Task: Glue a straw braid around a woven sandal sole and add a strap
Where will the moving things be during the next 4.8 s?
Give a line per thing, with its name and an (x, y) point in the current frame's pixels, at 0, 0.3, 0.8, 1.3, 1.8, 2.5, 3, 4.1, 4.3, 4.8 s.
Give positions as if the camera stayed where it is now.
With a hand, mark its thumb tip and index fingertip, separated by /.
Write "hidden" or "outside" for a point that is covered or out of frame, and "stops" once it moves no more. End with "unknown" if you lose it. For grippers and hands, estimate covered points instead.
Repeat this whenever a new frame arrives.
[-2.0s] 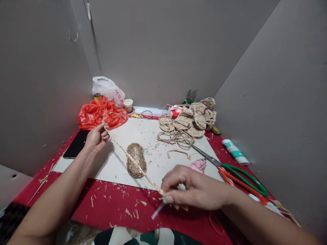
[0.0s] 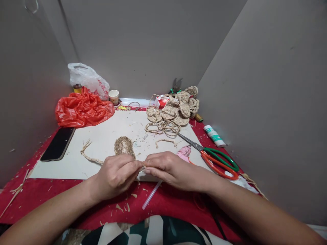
straw braid: (101, 163) (101, 162) (95, 163) (122, 139) (121, 149) (130, 164) (113, 156) (116, 162) stops
left hand: (137, 169)/(142, 168) (136, 167)/(143, 163) (132, 164)/(135, 166) (118, 145)/(123, 141) (125, 148)/(123, 144) (126, 149)/(123, 151) (118, 140)/(115, 138) (117, 145)/(118, 145) (117, 144)/(118, 145) (117, 147)/(118, 147)
right hand: (146, 171)/(143, 178) (143, 165)/(140, 167) (138, 159)/(136, 162) (129, 139)/(129, 140) (127, 138)/(127, 136) (125, 138)/(126, 137) (133, 140)/(135, 138) (132, 145)/(134, 145) stops

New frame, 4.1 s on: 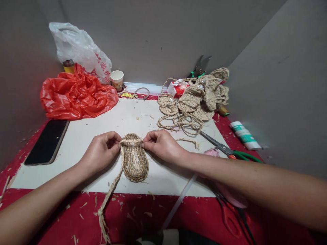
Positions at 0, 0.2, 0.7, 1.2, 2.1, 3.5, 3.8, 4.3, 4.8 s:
straw braid: (122, 169) (122, 169) (121, 170) (120, 171) (118, 170) (119, 172) (119, 173) (119, 170) (114, 172)
left hand: (122, 146)/(123, 146) (123, 146)/(123, 146) (123, 150)/(123, 149) (122, 151)/(123, 152) (121, 152)/(121, 151) (120, 154)/(122, 153) (121, 154)/(122, 153) (122, 152)/(121, 152) (120, 151)/(117, 148)

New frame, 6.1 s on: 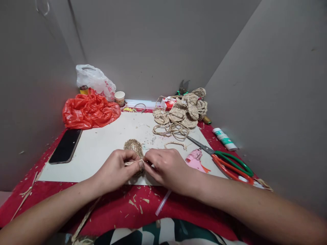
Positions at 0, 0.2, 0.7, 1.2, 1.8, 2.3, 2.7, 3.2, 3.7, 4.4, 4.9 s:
straw braid: (97, 201) (101, 198) (106, 192) (107, 192) (107, 192) (135, 147) (132, 152) (129, 150) (133, 151) (137, 155) (138, 155)
left hand: (142, 163)/(141, 170) (144, 161)/(141, 169) (141, 159)/(141, 165) (143, 162)/(144, 167) (144, 164)/(140, 170) (135, 156)/(134, 163) (140, 160)/(141, 165) (143, 161)/(143, 162) (142, 164)/(142, 162) (138, 166)/(143, 167) (141, 167)/(140, 169)
right hand: (144, 163)/(148, 165) (146, 162)/(149, 166) (149, 162)/(140, 159) (147, 163)/(144, 162) (142, 167)/(144, 164) (145, 153)/(150, 153) (140, 161)/(146, 164) (140, 163)/(144, 163) (140, 165)/(145, 164) (139, 169)/(145, 169) (140, 172)/(145, 170)

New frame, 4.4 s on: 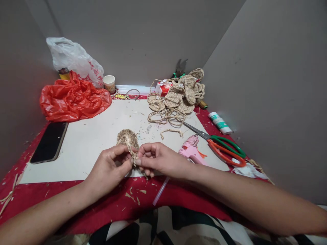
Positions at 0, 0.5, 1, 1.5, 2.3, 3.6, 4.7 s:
straw braid: (130, 148) (131, 148) (132, 148) (134, 145) (113, 152) (122, 144) (119, 140)
left hand: (132, 160)/(137, 161) (135, 160)/(134, 163) (134, 162)/(134, 162) (134, 161)/(134, 151) (131, 165)/(137, 140) (136, 157)/(134, 165) (131, 155)/(128, 163)
right hand: (133, 164)/(140, 162) (134, 167)/(139, 164) (132, 162)/(140, 163) (132, 159)/(137, 167) (133, 153)/(134, 155) (130, 162)/(136, 159) (138, 157)/(138, 163)

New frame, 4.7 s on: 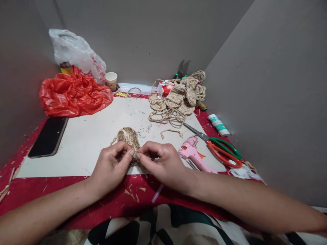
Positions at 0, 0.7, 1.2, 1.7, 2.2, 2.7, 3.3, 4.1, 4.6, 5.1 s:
straw braid: (122, 137) (122, 137) (129, 138) (132, 141) (133, 142) (134, 144) (155, 191) (171, 198) (119, 208) (123, 216)
left hand: (133, 152)/(130, 160) (136, 148)/(132, 158) (141, 156)/(134, 161) (141, 161)/(138, 165) (137, 162)/(136, 163) (139, 175)/(138, 165) (153, 189)/(166, 183) (174, 207)/(171, 212) (166, 175)/(157, 178) (165, 172)/(155, 176)
right hand: (139, 154)/(139, 160) (140, 165)/(136, 164) (132, 153)/(138, 166) (133, 160)/(146, 170) (132, 158)/(134, 171) (135, 162)/(137, 173) (161, 188)/(173, 201) (182, 208)/(179, 202) (164, 178)/(164, 179) (176, 171)/(180, 184)

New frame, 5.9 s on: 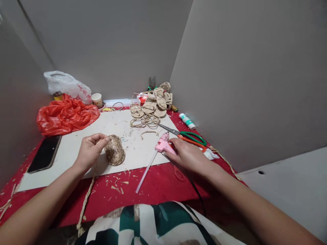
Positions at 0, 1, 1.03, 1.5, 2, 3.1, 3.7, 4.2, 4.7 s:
straw braid: (92, 182) (92, 175) (88, 175) (92, 176) (93, 177) (86, 152) (87, 143) (87, 143) hidden
pink hot glue gun: (164, 146) (157, 101) (151, 108) (142, 132) (142, 136) (140, 135) (138, 137) stops
black smartphone: (45, 154) (45, 154) (45, 154) (45, 154) (45, 154) (45, 154) (48, 150) (51, 147) (91, 133)
left hand: (110, 139)/(109, 142) (113, 134)/(113, 138) (113, 133)/(112, 137) (116, 139)/(117, 141) (116, 141)/(117, 144) (101, 120)/(103, 123) (71, 134)/(61, 124) (57, 149)/(39, 141) (93, 141)/(79, 120)
right hand: (165, 150)/(168, 145) (144, 105)/(148, 115) (141, 112)/(145, 122) (135, 135)/(142, 145) (137, 139)/(140, 141) (140, 137)/(144, 136) (143, 136)/(145, 133) (140, 140)/(142, 142) (131, 141)/(132, 147)

